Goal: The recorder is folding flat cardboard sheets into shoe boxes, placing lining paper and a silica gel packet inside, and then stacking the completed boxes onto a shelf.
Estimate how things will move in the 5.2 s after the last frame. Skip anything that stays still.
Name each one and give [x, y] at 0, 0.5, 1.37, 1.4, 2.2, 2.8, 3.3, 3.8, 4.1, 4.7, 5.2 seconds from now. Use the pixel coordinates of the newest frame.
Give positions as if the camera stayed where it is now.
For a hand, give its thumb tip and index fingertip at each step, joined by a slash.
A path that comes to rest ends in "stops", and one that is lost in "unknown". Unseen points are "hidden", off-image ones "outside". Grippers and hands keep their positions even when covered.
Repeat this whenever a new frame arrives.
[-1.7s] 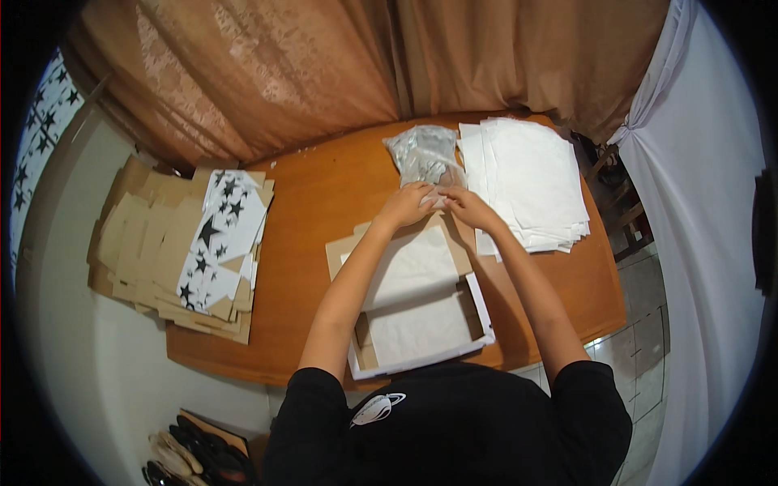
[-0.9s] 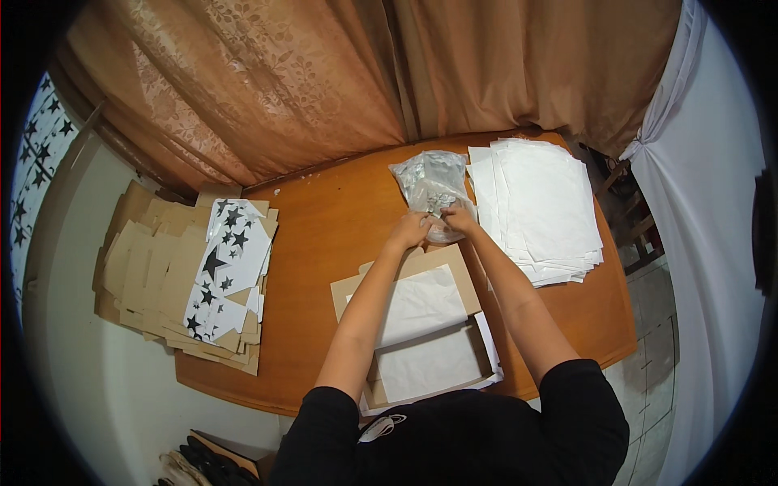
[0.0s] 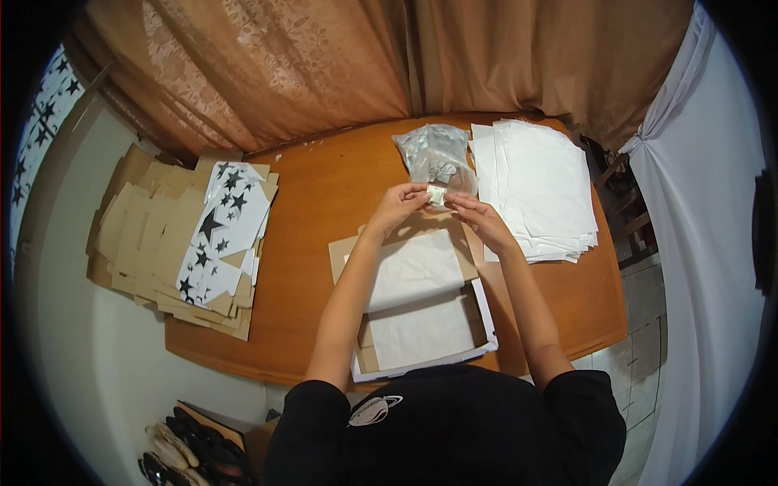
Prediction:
white lining paper sheet: [417, 298] [417, 298] [410, 292] [412, 293] [416, 325] hidden hidden hidden hidden hidden hidden
small silica gel packet: [436, 196] [408, 296] [394, 325] [394, 325] hidden hidden hidden hidden hidden hidden hidden
left hand: [428, 198]/[430, 186] [396, 306]/[394, 293] [361, 293]/[343, 267] [363, 296]/[345, 267] [349, 304]/[331, 287] [341, 311]/[354, 306] [385, 344]/[357, 321] [384, 337]/[365, 321] [388, 336]/[368, 322] [411, 346]/[407, 340] [411, 346]/[406, 340]
right hand: [458, 211]/[447, 198] [412, 308]/[420, 292] [459, 263]/[465, 236] [459, 265]/[463, 237] [471, 271]/[476, 249] [470, 285]/[458, 281] [449, 334]/[447, 306] [452, 324]/[445, 304] stops

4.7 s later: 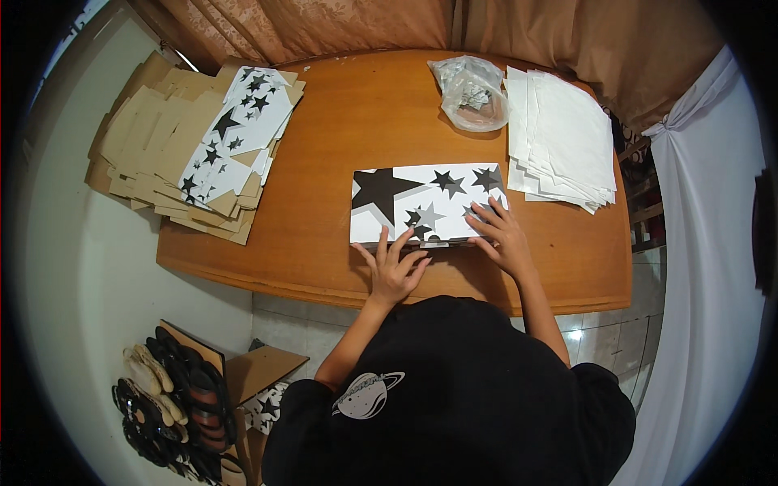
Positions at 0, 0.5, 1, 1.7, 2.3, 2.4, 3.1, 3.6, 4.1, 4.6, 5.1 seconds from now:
star-patterned shoe box: [429, 205] [428, 206] [429, 206] [429, 200] [431, 199] [431, 199] [431, 199] [429, 199] [432, 201] [430, 210] [462, 305]
left hand: [425, 261]/[422, 254] [425, 261]/[421, 253] [419, 259]/[419, 252] [423, 261]/[420, 250] [421, 246]/[415, 234] [420, 246]/[414, 234] [418, 239]/[416, 235] [419, 184]/[414, 159] [476, 247]/[488, 182] [481, 249]/[494, 200] [469, 368]/[486, 292]
right hand: [472, 243]/[468, 220] [472, 241]/[469, 219] [472, 240]/[471, 220] [470, 236]/[469, 221] [439, 239]/[438, 225] [439, 238]/[437, 224] [437, 239]/[436, 227] [427, 229]/[424, 205] [504, 232]/[510, 210] [554, 233]/[529, 216] [500, 253]/[464, 246]

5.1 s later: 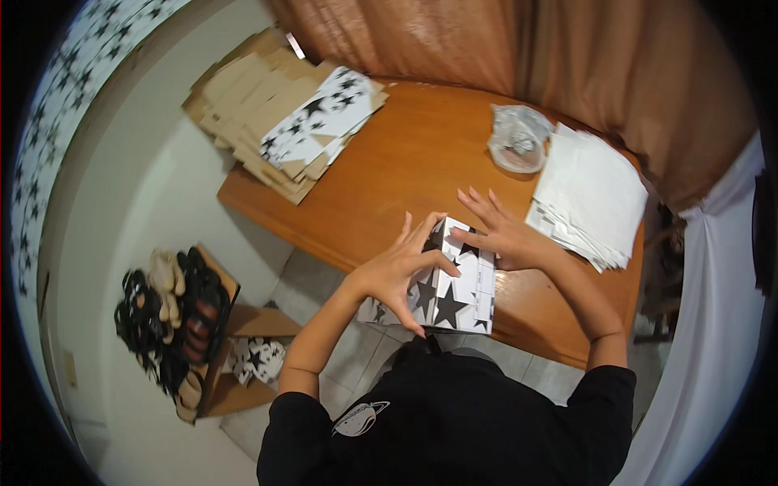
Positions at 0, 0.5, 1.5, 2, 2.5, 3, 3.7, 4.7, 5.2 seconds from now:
star-patterned shoe box: [432, 277] [329, 314] hidden hidden hidden hidden hidden hidden hidden
left hand: [421, 334]/[453, 273] [340, 363]/[350, 302] [87, 375]/[64, 395] unknown
right hand: [486, 262]/[447, 233] [381, 269]/[317, 257] unknown

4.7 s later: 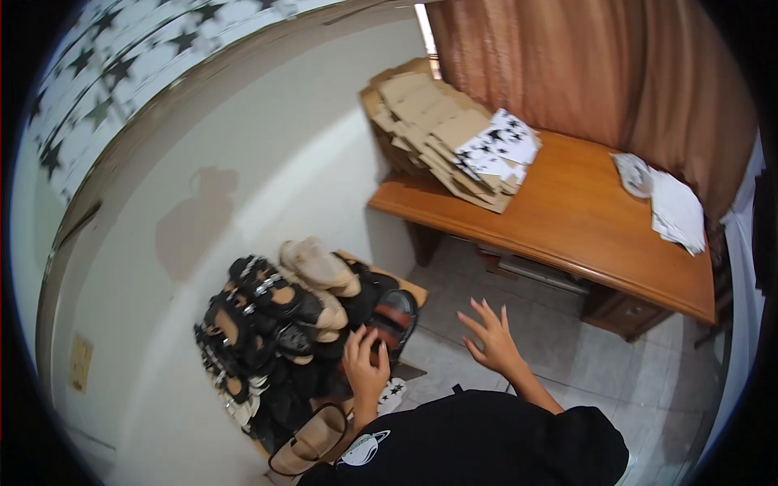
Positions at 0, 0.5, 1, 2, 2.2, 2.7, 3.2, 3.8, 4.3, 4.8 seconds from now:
star-patterned foldable cardboard shoe box: [486, 141] [486, 141] [486, 141] [511, 153] [515, 162] [562, 192] [569, 202] [598, 200] [613, 210] [614, 217]
left hand: [383, 348]/[376, 333] [512, 269]/[506, 254] [512, 243]/[504, 230] [509, 186]/[495, 171] [517, 203]/[503, 188] [547, 222]/[549, 216] [550, 226]/[547, 210] [575, 233]/[557, 219] [576, 221]/[549, 211] [584, 213]/[576, 193]
right hand: [466, 342]/[462, 317] [586, 308]/[587, 287] [572, 262]/[569, 246] [534, 214]/[535, 202] [531, 220]/[533, 208] [547, 227]/[570, 218] [554, 231]/[561, 215] [620, 235]/[635, 215] [633, 241]/[643, 230] [637, 233]/[647, 226]

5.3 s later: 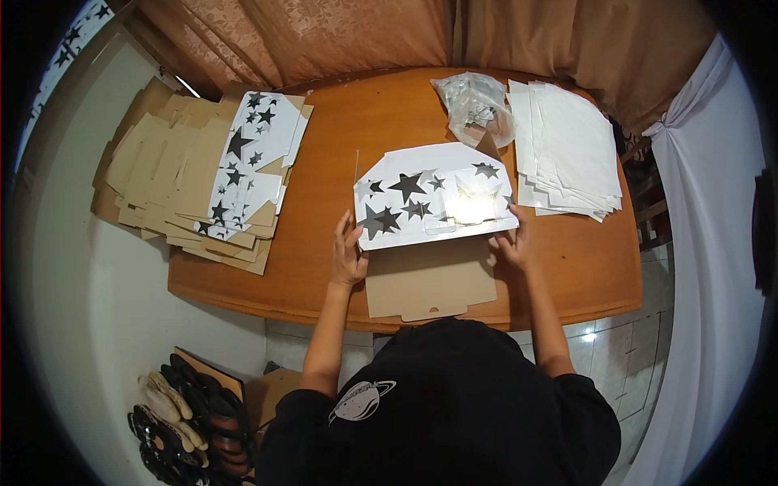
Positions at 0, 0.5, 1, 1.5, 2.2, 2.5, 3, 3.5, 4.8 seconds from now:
star-patterned foldable cardboard shoe box: [434, 219] [422, 214] [412, 211] [413, 201] [422, 212] [421, 213] [421, 212] [426, 214] [414, 225]
left hand: [367, 246]/[358, 227] [355, 228]/[340, 215] [350, 237]/[333, 217] [351, 215]/[335, 208] [367, 279]/[359, 268] [376, 273]/[358, 258] [370, 271]/[355, 267] [385, 280]/[361, 263] [386, 276]/[335, 245]
right hand: [498, 236]/[512, 208] [489, 223]/[498, 202] [485, 220]/[483, 202] [484, 199]/[486, 185] [491, 249]/[500, 225] [487, 251]/[499, 224] [483, 251]/[501, 221] [484, 258]/[500, 234] [467, 233]/[498, 206]

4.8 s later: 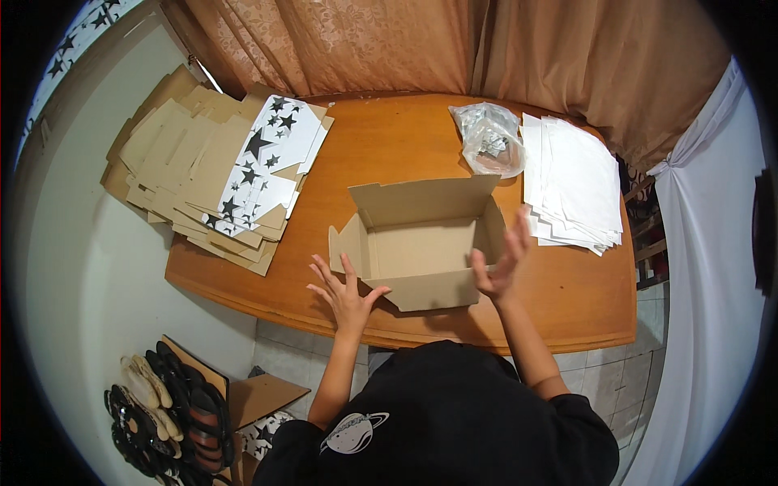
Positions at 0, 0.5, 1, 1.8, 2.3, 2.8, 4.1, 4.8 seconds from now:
left hand: [389, 290]/[344, 252] [391, 289]/[326, 261] [390, 291]/[384, 261] [454, 286]/[442, 238] [448, 288]/[437, 235] [402, 312]/[393, 267] [390, 244]/[372, 220] [456, 270]/[443, 217]
right hand: [474, 252]/[507, 228] [485, 212]/[489, 183] [482, 249]/[480, 234] [477, 271]/[518, 248] [450, 283]/[458, 251] [483, 303]/[492, 265] [485, 247]/[502, 221] [504, 221]/[519, 200]

